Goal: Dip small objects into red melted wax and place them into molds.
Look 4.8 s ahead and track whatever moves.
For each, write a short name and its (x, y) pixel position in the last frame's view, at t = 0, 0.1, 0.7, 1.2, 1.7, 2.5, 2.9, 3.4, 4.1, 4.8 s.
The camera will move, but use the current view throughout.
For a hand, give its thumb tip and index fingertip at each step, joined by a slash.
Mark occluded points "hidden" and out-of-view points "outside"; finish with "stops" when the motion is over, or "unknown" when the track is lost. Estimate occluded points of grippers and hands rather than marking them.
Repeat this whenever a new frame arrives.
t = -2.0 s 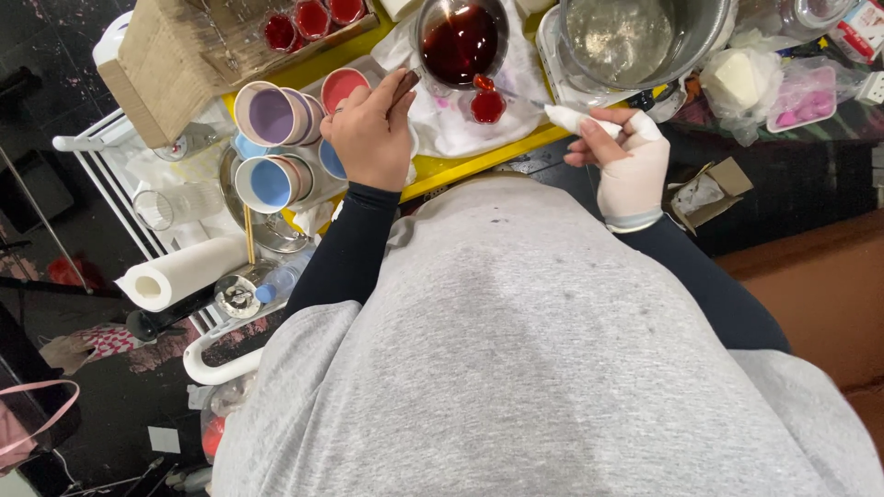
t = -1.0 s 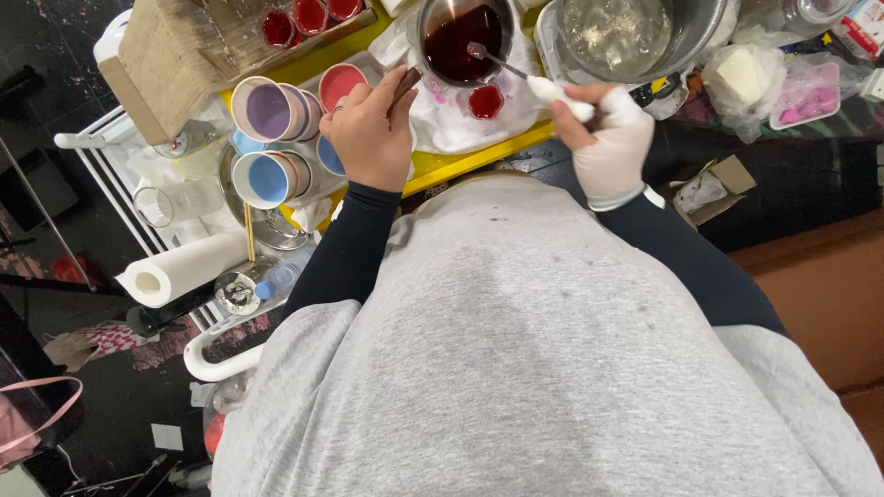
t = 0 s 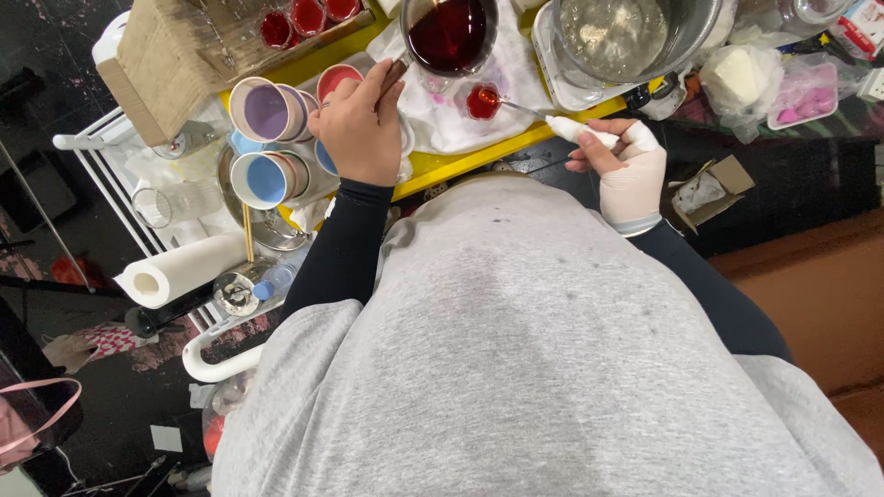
metal spoon with white wrapped handle: (550, 120) (548, 121) (548, 94) (503, 80) (536, 99) (552, 113) (510, 84) (522, 88) (539, 131) (517, 78)
right hand: (589, 133)/(592, 126) (581, 138)/(584, 127) (581, 120)/(590, 107) (528, 85)/(535, 76) (576, 110)/(579, 103) (577, 143)/(588, 132) (529, 100)/(538, 89) (562, 103)/(565, 95) (566, 155)/(573, 142) (534, 98)/(545, 85)

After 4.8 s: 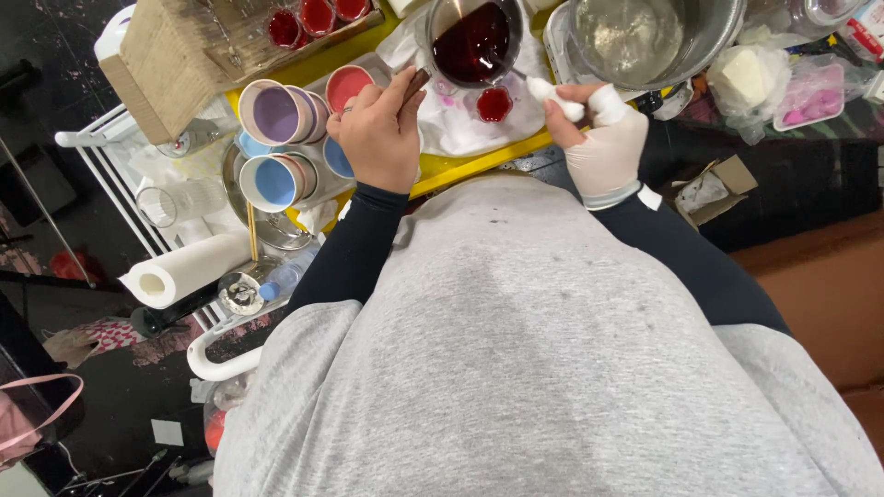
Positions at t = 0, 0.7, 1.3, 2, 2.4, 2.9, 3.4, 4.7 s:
metal spoon with white wrapped handle: (532, 84) (541, 106) (556, 135) (530, 87) (538, 92) (560, 126) (562, 101) (557, 127)
right hand: (549, 104)/(560, 91) (583, 119)/(586, 113) (582, 160)/(588, 149) (549, 101)/(559, 89) (579, 101)/(581, 94) (591, 145)/(596, 136) (587, 132)/(598, 120) (589, 145)/(595, 136)

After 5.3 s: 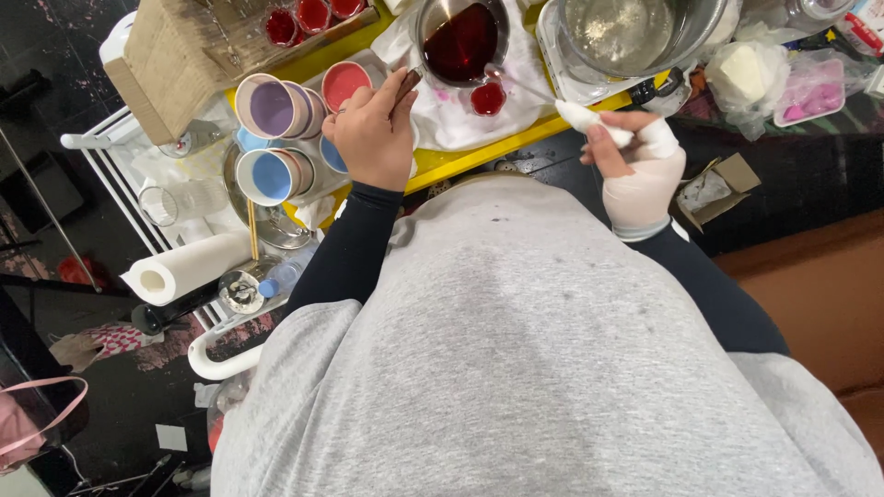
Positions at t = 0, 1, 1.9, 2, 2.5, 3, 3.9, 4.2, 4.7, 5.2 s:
metal spoon with white wrapped handle: (558, 105) (550, 109) (534, 74) (520, 78) (522, 86) (556, 118) (547, 80) (511, 81) (526, 90) (552, 120)
right hand: (596, 128)/(604, 116) (591, 120)/(593, 116) (556, 96)/(566, 84) (536, 92)/(545, 81) (562, 100)/(565, 90) (593, 136)/(597, 128) (577, 105)/(587, 98) (530, 88)/(536, 78) (570, 100)/(570, 92) (586, 136)/(587, 126)

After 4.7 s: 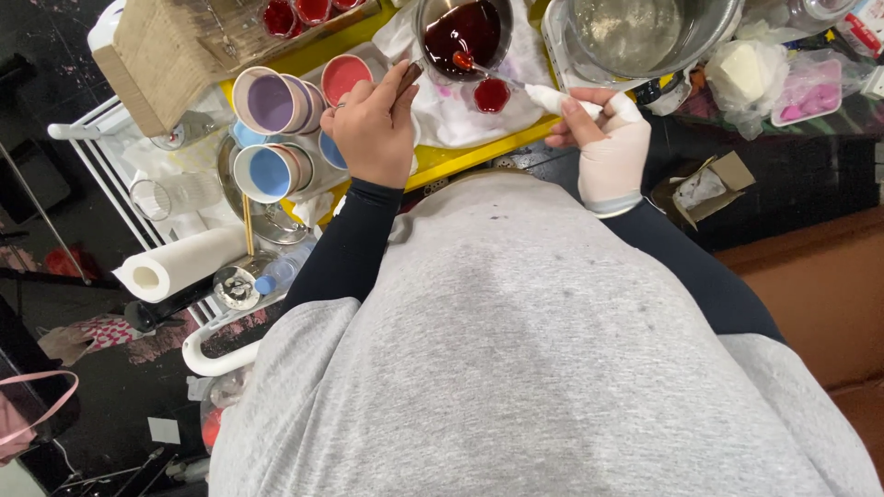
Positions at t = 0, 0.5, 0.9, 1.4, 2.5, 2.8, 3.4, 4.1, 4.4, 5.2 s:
metal spoon with white wrapped handle: (528, 90) (553, 121) (559, 118) (519, 73) (553, 124) (564, 117) (519, 77) (541, 100) (552, 115) (550, 126)
right hand: (572, 102)/(572, 93) (587, 137)/(588, 128) (591, 142)/(597, 128) (536, 86)/(545, 75) (584, 145)/(588, 135) (593, 145)/(603, 134) (537, 87)/(545, 76) (583, 113)/(585, 105) (590, 130)/(593, 123) (575, 148)/(583, 143)

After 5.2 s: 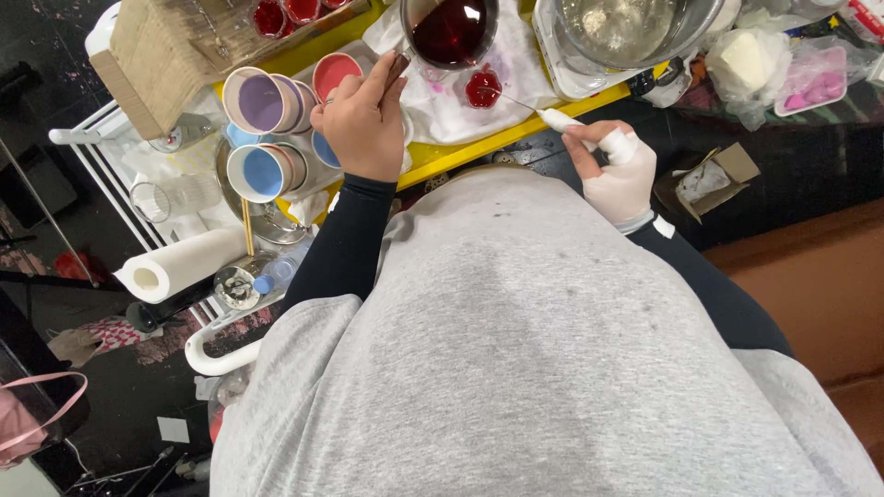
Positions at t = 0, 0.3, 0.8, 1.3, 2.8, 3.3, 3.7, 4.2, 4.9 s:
metal spoon with white wrapped handle: (543, 115) (546, 111) (522, 64) (508, 70) (508, 61) (525, 71) (550, 104) (551, 103) (503, 70)
right hand: (568, 136)/(577, 130) (580, 123)/(586, 115) (541, 80)/(550, 66) (546, 81)/(549, 71) (524, 69)/(533, 57) (567, 80)/(569, 70) (591, 117)/(593, 110) (582, 127)/(589, 114) (526, 75)/(532, 65)

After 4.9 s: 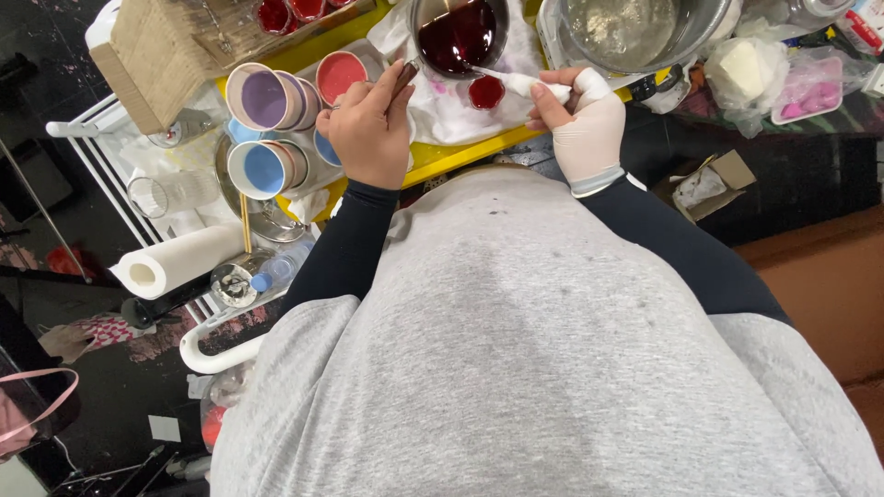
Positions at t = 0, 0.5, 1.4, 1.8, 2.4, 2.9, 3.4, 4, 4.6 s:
metal spoon with white wrapped handle: (512, 81) (550, 98) (562, 94) (517, 70) (540, 87) (551, 120) (559, 119) (527, 69) (527, 81)
right hand: (536, 88)/(541, 77) (596, 110)/(596, 102) (604, 113)/(610, 103) (531, 80)/(541, 71) (584, 101)/(585, 91) (583, 142)/(587, 132) (598, 131)/(601, 124) (545, 83)/(551, 71) (569, 94)/(571, 84)

